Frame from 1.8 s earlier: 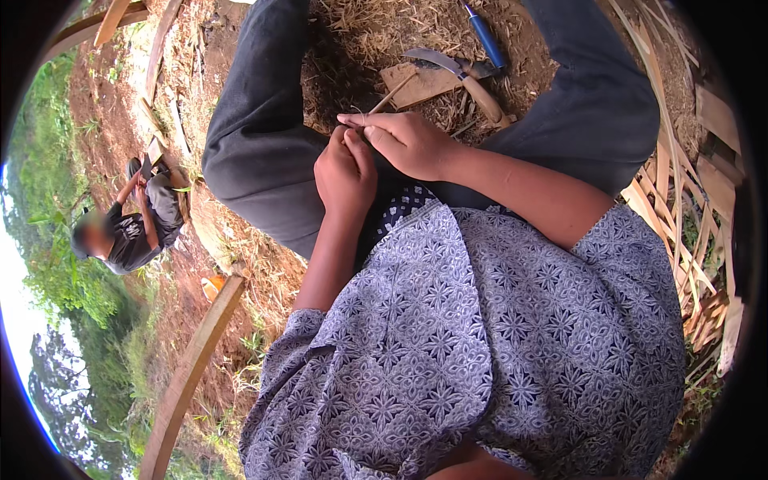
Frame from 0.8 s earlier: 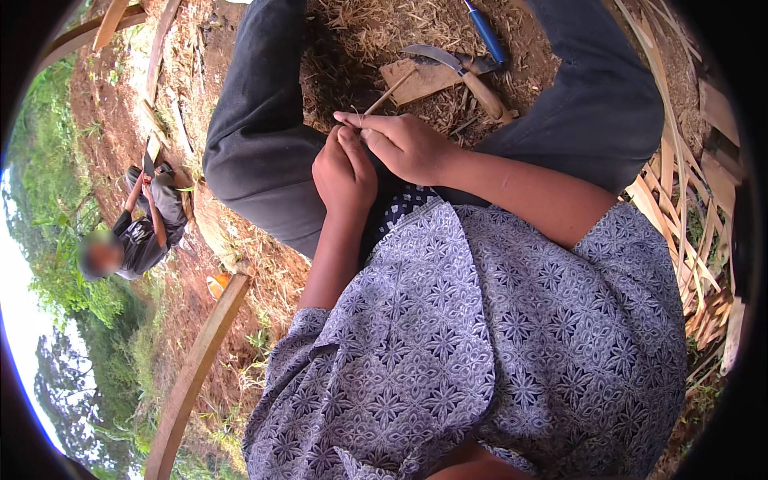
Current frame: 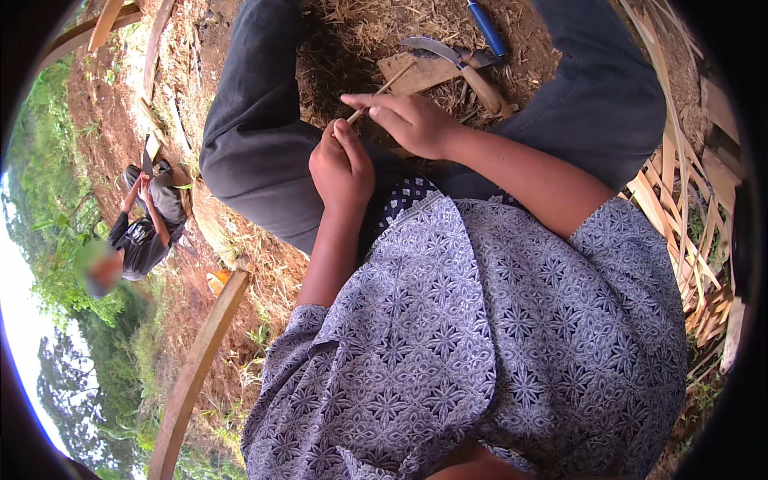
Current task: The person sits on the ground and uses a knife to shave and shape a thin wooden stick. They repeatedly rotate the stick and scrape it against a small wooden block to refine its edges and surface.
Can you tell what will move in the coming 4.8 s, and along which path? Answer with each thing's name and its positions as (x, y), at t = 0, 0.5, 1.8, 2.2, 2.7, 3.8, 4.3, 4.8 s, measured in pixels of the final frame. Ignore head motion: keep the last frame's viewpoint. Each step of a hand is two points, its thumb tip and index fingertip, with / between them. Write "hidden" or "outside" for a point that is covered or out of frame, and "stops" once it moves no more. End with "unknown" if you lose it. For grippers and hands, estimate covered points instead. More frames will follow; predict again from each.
thin wooden stick: (376, 95) (370, 95) (364, 98) (354, 102) (356, 98) (355, 103) (357, 93) (363, 80)
small folded piece of reddish sandpaper: hidden hidden (410, 68) (355, 89) (371, 76) (377, 81) (384, 68) hidden
left hand: (344, 117)/(352, 140) (337, 118)/(349, 143) (337, 112)/(337, 127) (332, 107)/(331, 122) (332, 106)/(332, 121) (327, 107)/(335, 128) (341, 97)/(334, 104) (353, 84)/(346, 102)
right hand: (377, 110)/(354, 98) (375, 113)/(355, 102) (387, 76)/(389, 74) (365, 100)/(357, 89) (378, 84)/(369, 77) (384, 82)/(376, 78) (393, 71)/(377, 60) (386, 59)/(377, 54)

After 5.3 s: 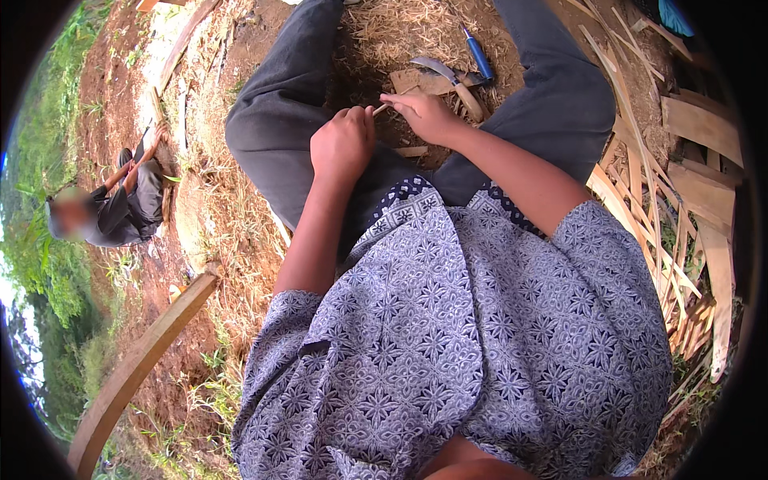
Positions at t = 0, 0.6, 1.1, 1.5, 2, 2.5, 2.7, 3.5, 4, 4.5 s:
thin wooden stick: (378, 109) (385, 101) (380, 100) (366, 107) (369, 103) (371, 101) (373, 101) (367, 102) (365, 104) (360, 109)
left hand: (369, 111)/(358, 127) (368, 104)/(356, 121) (360, 103)/(350, 121) (357, 108)/(346, 124) (355, 107)/(344, 123) (352, 104)/(342, 123) (353, 103)/(342, 122) (346, 101)/(334, 125) (346, 103)/(336, 126) (342, 107)/(332, 130)
right hand: (395, 105)/(383, 97) (414, 88)/(407, 86) (406, 81)/(400, 77) (377, 104)/(367, 99) (393, 94)/(384, 88) (402, 88)/(393, 83) (411, 86)/(406, 80) (404, 85)/(397, 80) (396, 91)/(387, 87) (382, 103)/(372, 95)

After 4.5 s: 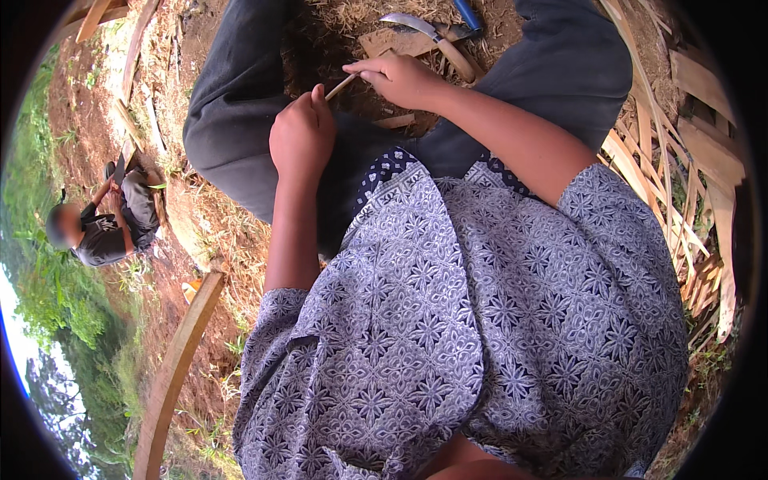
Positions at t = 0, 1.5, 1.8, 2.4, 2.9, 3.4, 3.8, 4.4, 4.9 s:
thin wooden stick: (342, 84) (358, 121) (388, 73) outside outside (395, 48) (395, 78) (399, 63) (403, 63)
curved knife with wooden handle: (437, 38) (437, 38) (437, 38) (437, 38) (437, 38) (437, 38) (437, 38) (451, 39) (417, 62)
small folded piece of reddish sandpaper: hidden hidden hidden hidden hidden outside outside (508, 27) (508, 27)
left hand: (322, 85)/(316, 110) (283, 224)/(315, 209) (342, 163)/(348, 139) outside (481, 27)/outside (393, 64)/(402, 54) (396, 82)/(394, 73) (395, 75)/(393, 78) (396, 74)/(397, 73)

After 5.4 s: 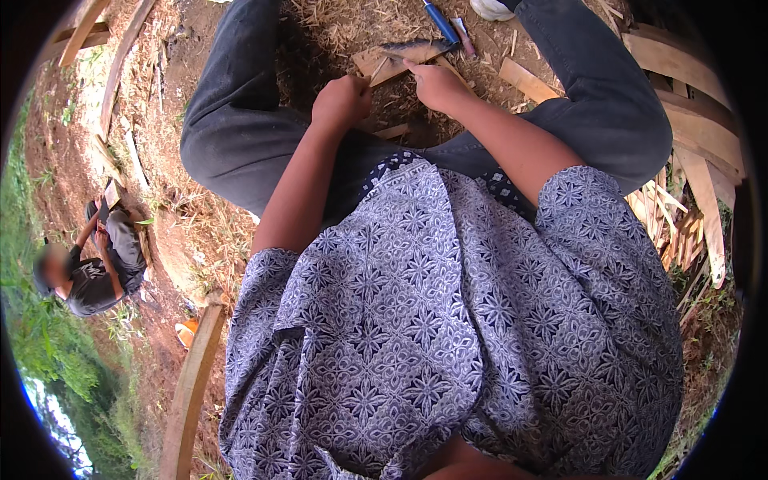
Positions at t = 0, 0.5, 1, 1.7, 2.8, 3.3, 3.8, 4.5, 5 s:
thin wooden stick: (371, 77) (373, 74) (361, 59) (364, 56) (370, 55) (368, 56) (364, 52) (376, 55) (374, 56)
curved knife with wooden handle: (410, 65) (389, 74) (404, 68) (398, 67) (411, 48) (408, 48) (415, 49) stops
left hand: (367, 90)/(366, 89) (368, 89)/(365, 90) (340, 66)/(344, 57) (348, 57)/(353, 54) (356, 60)/(359, 56) (351, 58)/(358, 55) (343, 57)/(350, 53) (358, 62)/(364, 59) (358, 62)/(363, 59)
right hand: (418, 79)/(404, 62) (397, 90)/(382, 74) (394, 79)/(392, 65) (389, 69)/(390, 61) (379, 59)/(385, 55) (386, 52)/(395, 66) (396, 61)/(401, 50) (409, 61)/(412, 62) (394, 61)/(398, 60)

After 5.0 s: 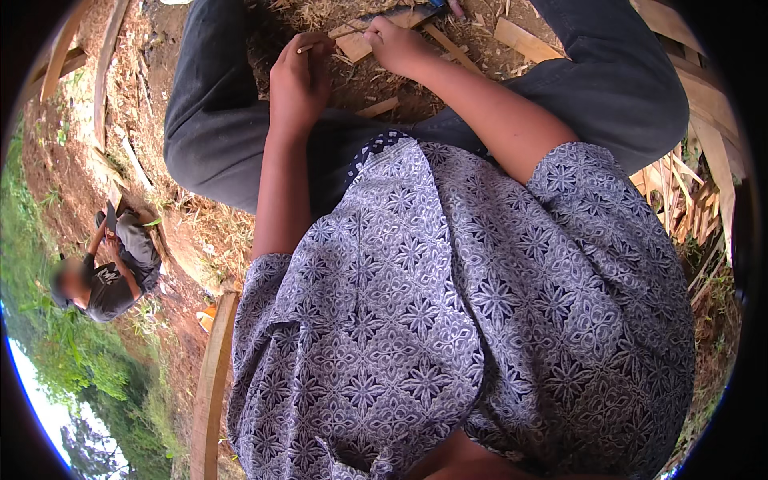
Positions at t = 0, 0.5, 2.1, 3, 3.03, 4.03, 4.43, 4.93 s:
thin wooden stick: (338, 37) (336, 38) (339, 34) (353, 51) (357, 52) (337, 48) (365, 40) (375, 48)
curved knife with wooden handle: (373, 35) (373, 34) (380, 33) outside outside (405, 65) stops
small folded piece of reddish sandpaper: (456, 8) (456, 8) (456, 8) (456, 8) (456, 8) (456, 8) (456, 8) outside
left hand: (322, 46)/(326, 42) (315, 41)/(325, 39) (319, 44)/(325, 42) (368, 148)/(360, 121) (375, 157)/(363, 125) (337, 77)/(374, 70) (364, 48)/(369, 60) (375, 56)/(371, 61)
right hand: (367, 34)/(373, 32) (358, 32)/(368, 32) (369, 35)/(380, 35) outside outside/(370, 0) (410, 30)/(414, 16) (417, 10)/(427, 2) (445, 12)/(456, 9)

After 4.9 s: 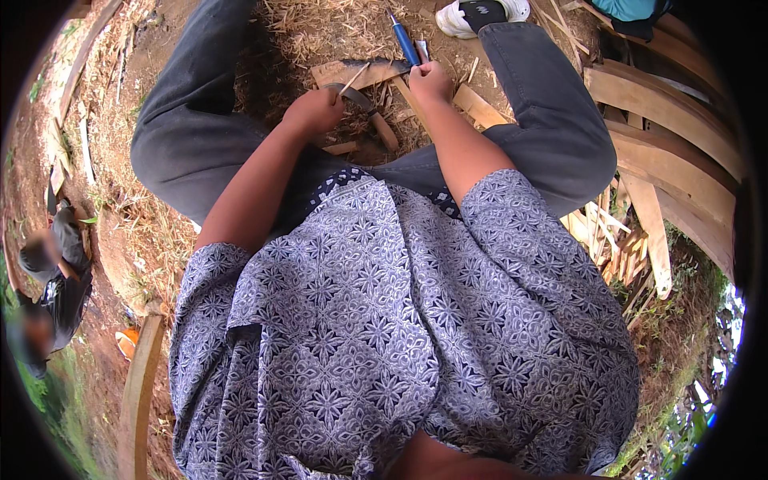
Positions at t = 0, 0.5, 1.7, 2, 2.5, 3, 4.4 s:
thin wooden stick: (342, 92) (348, 93) (355, 88) (356, 85) (357, 85) (332, 96) (298, 143)
curved knife with wooden handle: (373, 112) (373, 112) (373, 112) (380, 109) (481, 95) (464, 96) (464, 96)
small folded piece of reddish sandpaper: (424, 52) (437, 56) (357, 83) (379, 91) (473, 64) (385, 73) hidden
left hand: (341, 100)/(334, 104) (345, 100)/(339, 105) (358, 95)/(346, 99) (358, 93)/(346, 98) (357, 94)/(345, 99) (326, 109)/(316, 113) (293, 154)/(286, 172)
right hand: (412, 71)/(422, 69) (432, 63)/(441, 58) (372, 77)/(374, 75) (378, 105)/(393, 86) (464, 73)/(477, 63) (366, 75)/(370, 69) (308, 129)/(311, 128)

